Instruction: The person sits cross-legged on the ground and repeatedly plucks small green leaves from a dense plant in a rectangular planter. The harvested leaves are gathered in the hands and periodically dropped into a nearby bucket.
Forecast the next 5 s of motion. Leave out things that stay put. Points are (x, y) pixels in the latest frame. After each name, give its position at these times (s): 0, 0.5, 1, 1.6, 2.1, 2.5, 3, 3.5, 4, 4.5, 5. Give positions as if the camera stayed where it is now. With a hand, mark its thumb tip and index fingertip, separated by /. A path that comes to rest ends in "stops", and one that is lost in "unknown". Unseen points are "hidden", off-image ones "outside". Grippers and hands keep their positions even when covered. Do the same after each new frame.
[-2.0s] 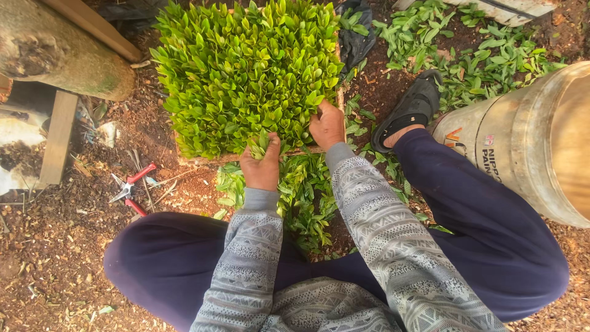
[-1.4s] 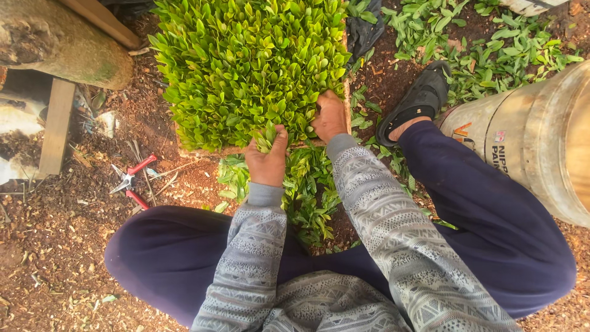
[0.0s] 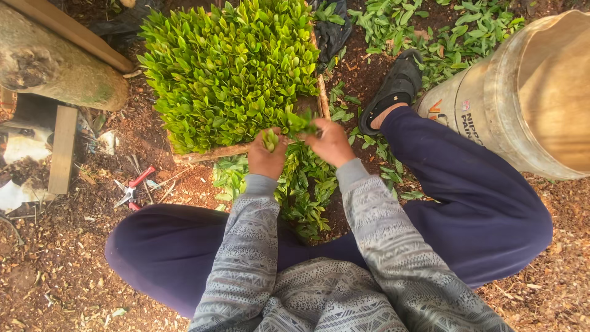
small bunch of green leafy cuttings: (270, 139) (263, 136) (265, 135) (255, 135) (262, 140) (276, 140) (290, 114) (249, 129) (255, 126) (254, 127) (259, 135)
left hand: (284, 140)/(280, 131) (281, 135)/(276, 125) (282, 134)/(277, 125) (271, 130)/(268, 126) (272, 133)/(272, 130) (290, 135)/(285, 133) (301, 116)/(291, 102) (267, 129)/(262, 113) (271, 126)/(266, 111) (266, 118)/(270, 111) (261, 125)/(265, 119)
right hand: (304, 137)/(304, 131) (301, 99)/(299, 90) (304, 106)/(304, 94) (305, 109)/(304, 98) (287, 164)/(285, 152) (313, 139)/(312, 138) (311, 103)/(312, 93) (308, 99)/(313, 94) (308, 102)/(312, 100) (308, 105)/(309, 100) (276, 147)/(278, 140)

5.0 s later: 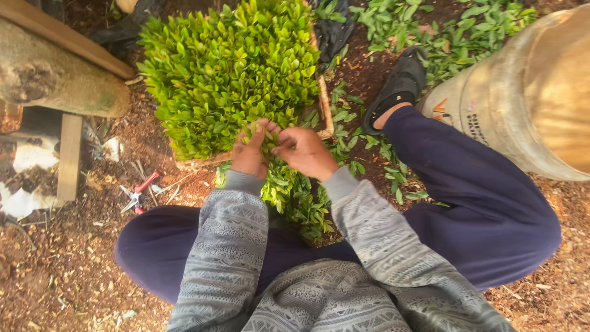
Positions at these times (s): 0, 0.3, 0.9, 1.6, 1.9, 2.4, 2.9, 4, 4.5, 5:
small bunch of green leafy cuttings: (258, 138) (269, 137) (263, 137) (260, 135) (260, 135) (286, 154) (314, 116) hidden hidden hidden
left hand: (259, 128)/(264, 122) (273, 132)/(276, 126) (269, 128)/(271, 123) (266, 126)/(270, 120) (261, 123)/(270, 117) (296, 152)/(296, 149) (309, 148)/(306, 131) (299, 152)/(288, 130) (299, 152)/(288, 130) (276, 129)/(280, 126)
right hand: (276, 151)/(278, 143) (295, 144)/(294, 139) (319, 97)/(322, 90) (320, 97)/(322, 91) (306, 124)/(309, 119) (293, 172)/(289, 167) (314, 124)/(314, 121) (299, 119)/(298, 112) (299, 119)/(300, 115) (308, 127)/(302, 122)

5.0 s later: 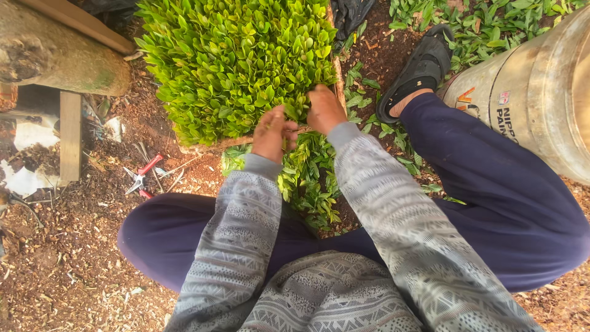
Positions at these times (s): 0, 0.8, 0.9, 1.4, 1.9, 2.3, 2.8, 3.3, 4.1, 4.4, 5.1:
small bunch of green leafy cuttings: hidden hidden hidden hidden hidden hidden hidden (296, 158) (293, 164) (285, 163) (249, 150)
left hand: (280, 112)/(285, 108) (298, 118)/(291, 103) (286, 115)/(281, 99) (239, 121)/(233, 105) (242, 123)/(232, 106) (243, 122)/(231, 105) (257, 145)/(250, 131) (297, 171)/(289, 159) (291, 170)/(286, 159) (290, 166)/(282, 161) (255, 151)/(255, 152)
right hand: (315, 110)/(309, 104) (319, 104)/(321, 97) (316, 102)/(317, 97) (315, 98)/(314, 90) (314, 100)/(314, 90) (317, 105)/(313, 94) (314, 152)/(305, 143) (310, 171)/(305, 163) (311, 173)/(308, 160) (298, 186)/(303, 179) (302, 183)/(308, 183)

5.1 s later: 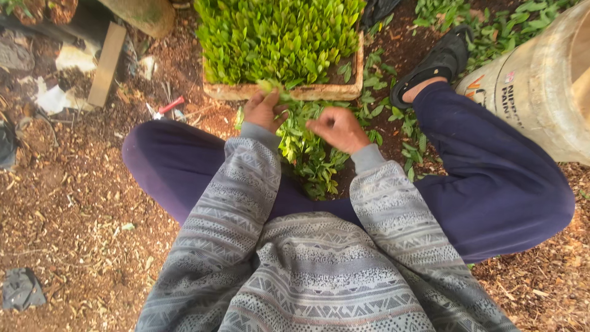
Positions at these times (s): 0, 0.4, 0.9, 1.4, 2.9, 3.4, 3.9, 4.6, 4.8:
small bunch of green leafy cuttings: (270, 89) (286, 97) (245, 91) (263, 109) (265, 97) (276, 100) (242, 87) (249, 88) (248, 87)
left hand: (275, 92)/(275, 93) (292, 103)/(286, 105) (252, 90)/(248, 86) (282, 107)/(277, 108) (273, 95)/(264, 95) (285, 98)/(282, 100) (256, 84)/(254, 90) (264, 84)/(258, 87) (263, 86)/(260, 86)
right hand: (312, 130)/(317, 132) (303, 117)/(304, 117) (301, 129)/(291, 123) (297, 120)/(301, 117) (305, 107)/(305, 109) (296, 117)/(298, 115) (336, 116)/(331, 96) (317, 124)/(330, 130) (319, 140)/(330, 138)

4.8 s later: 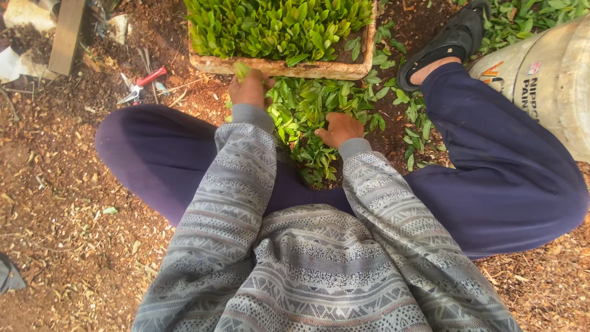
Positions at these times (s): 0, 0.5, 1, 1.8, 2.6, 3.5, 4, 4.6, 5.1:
small bunch of green leafy cuttings: (242, 71) (290, 99) (282, 80) (276, 83) (269, 82) (281, 81) (257, 74) (282, 96) (289, 91)
left hand: (259, 72)/(256, 71) (307, 110)/(291, 99) (295, 88)/(288, 84) (291, 85)/(284, 77) (284, 83)/(276, 83) (293, 83)/(289, 77) (266, 71)/(264, 70) (293, 106)/(275, 93) (296, 95)/(292, 93)
right hand: (319, 131)/(331, 130) (318, 112)/(320, 111) (326, 99)/(334, 100) (308, 108)/(315, 117) (309, 102)/(308, 98) (302, 94)/(301, 87) (339, 103)/(335, 92) (312, 103)/(315, 99) (303, 105)/(303, 97)

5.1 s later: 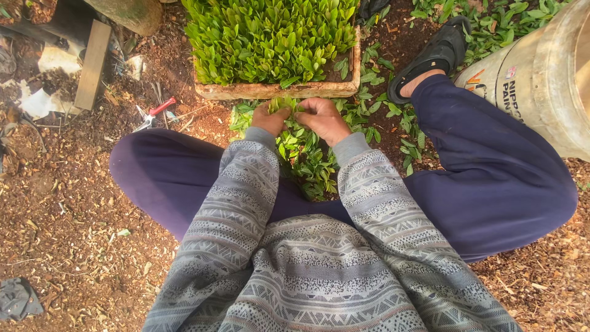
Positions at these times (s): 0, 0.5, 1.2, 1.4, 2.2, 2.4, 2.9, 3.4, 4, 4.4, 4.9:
small bunch of green leafy cuttings: (284, 105) (255, 95) (245, 87) (249, 91) (281, 112) (279, 114) (289, 107) (268, 95) (257, 90) (284, 106) (309, 111)
left hand: (291, 109)/(287, 107) (267, 92)/(265, 92) (253, 83)/(251, 81) (261, 88)/(257, 85) (284, 121)/(284, 113) (285, 120)/(273, 104) (298, 121)/(275, 110) (282, 99)/(277, 99) (269, 93)/(264, 93) (301, 109)/(290, 104) (321, 122)/(305, 111)
right hand: (297, 116)/(297, 110) (306, 125)/(311, 119) (317, 133)/(305, 116) (310, 132)/(303, 126) (321, 128)/(314, 117) (312, 136)/(300, 133) (303, 114)/(306, 114) (303, 116)/(301, 100) (342, 115)/(348, 123) (365, 123)/(355, 116) (323, 123)/(323, 121)

